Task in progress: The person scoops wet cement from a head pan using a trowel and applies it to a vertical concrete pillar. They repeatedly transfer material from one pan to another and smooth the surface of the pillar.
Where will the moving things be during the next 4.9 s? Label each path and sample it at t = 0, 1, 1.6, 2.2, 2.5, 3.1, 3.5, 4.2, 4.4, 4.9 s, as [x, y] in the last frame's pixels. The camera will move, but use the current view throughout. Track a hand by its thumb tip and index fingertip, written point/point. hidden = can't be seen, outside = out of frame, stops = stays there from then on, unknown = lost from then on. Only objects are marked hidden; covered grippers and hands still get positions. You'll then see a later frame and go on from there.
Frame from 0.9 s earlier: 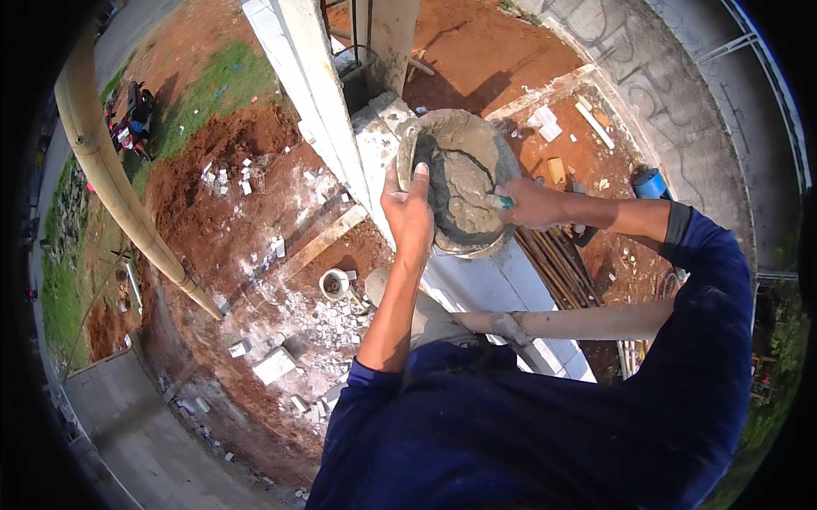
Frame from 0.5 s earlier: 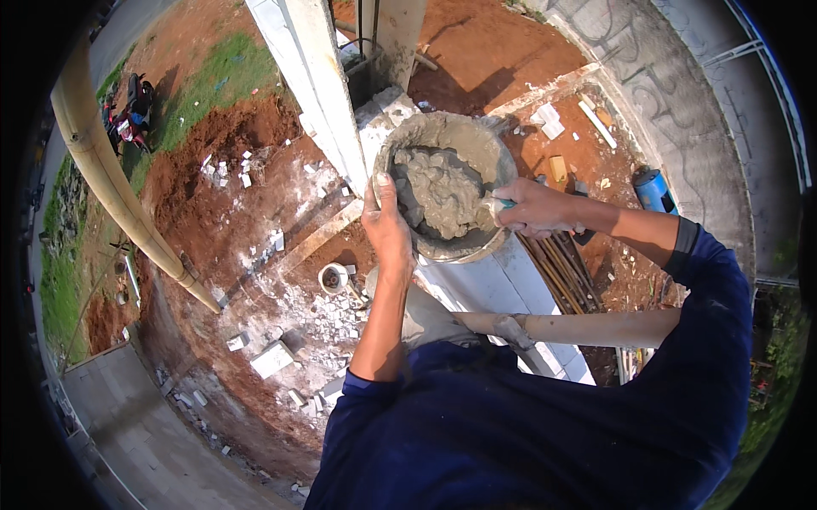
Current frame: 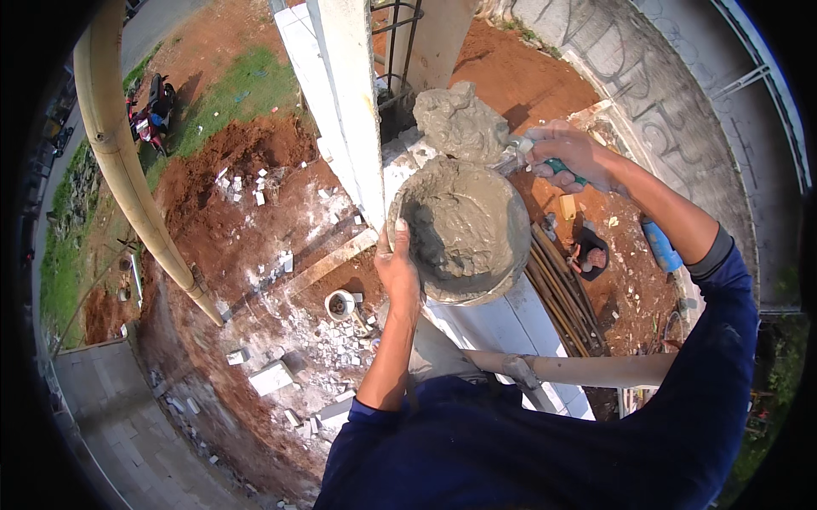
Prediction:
round cement bucket: [460, 231] [497, 236] [479, 232] [460, 232] [462, 232] [488, 235] [484, 233] [463, 231] stops
trowel with green handle: [485, 135] [510, 229] [492, 242] [485, 142] [428, 84] [501, 217] [490, 249] [488, 218] [495, 182] [428, 72]
left hand: [402, 222]/[396, 217] [465, 225]/[451, 204] [419, 224]/[429, 217] [408, 226]/[400, 220] [408, 227]/[398, 221] [456, 243]/[439, 205] [442, 212]/[431, 202] [405, 217]/[398, 217] [413, 217]/[402, 213] [421, 229]/[404, 213]
right hand: [530, 163]/[525, 166] [539, 252]/[534, 240] [530, 272]/[532, 268] [525, 165]/[526, 172] [460, 123]/[462, 112] [539, 234]/[536, 219] [516, 269]/[512, 253] [534, 247]/[534, 247] [542, 208]/[545, 210] [457, 114]/[462, 106]

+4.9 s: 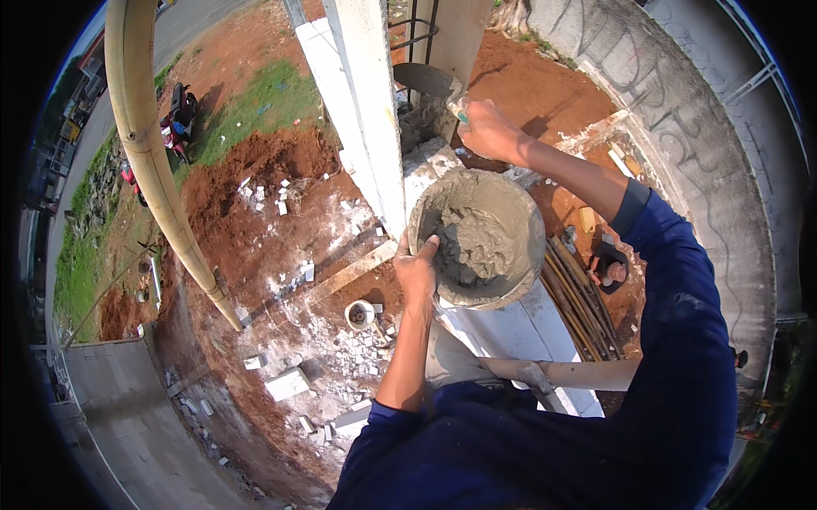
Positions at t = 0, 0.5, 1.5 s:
round cement bucket: [476, 238] [478, 244] [384, 350]
trowel with green handle: [435, 87] [493, 163] [391, 361]
left hand: [434, 237]/[418, 223] [446, 267]/[432, 221] [366, 388]/[335, 345]
right hand: [465, 126]/[469, 119] [550, 208]/[559, 198] [414, 388]/[418, 384]

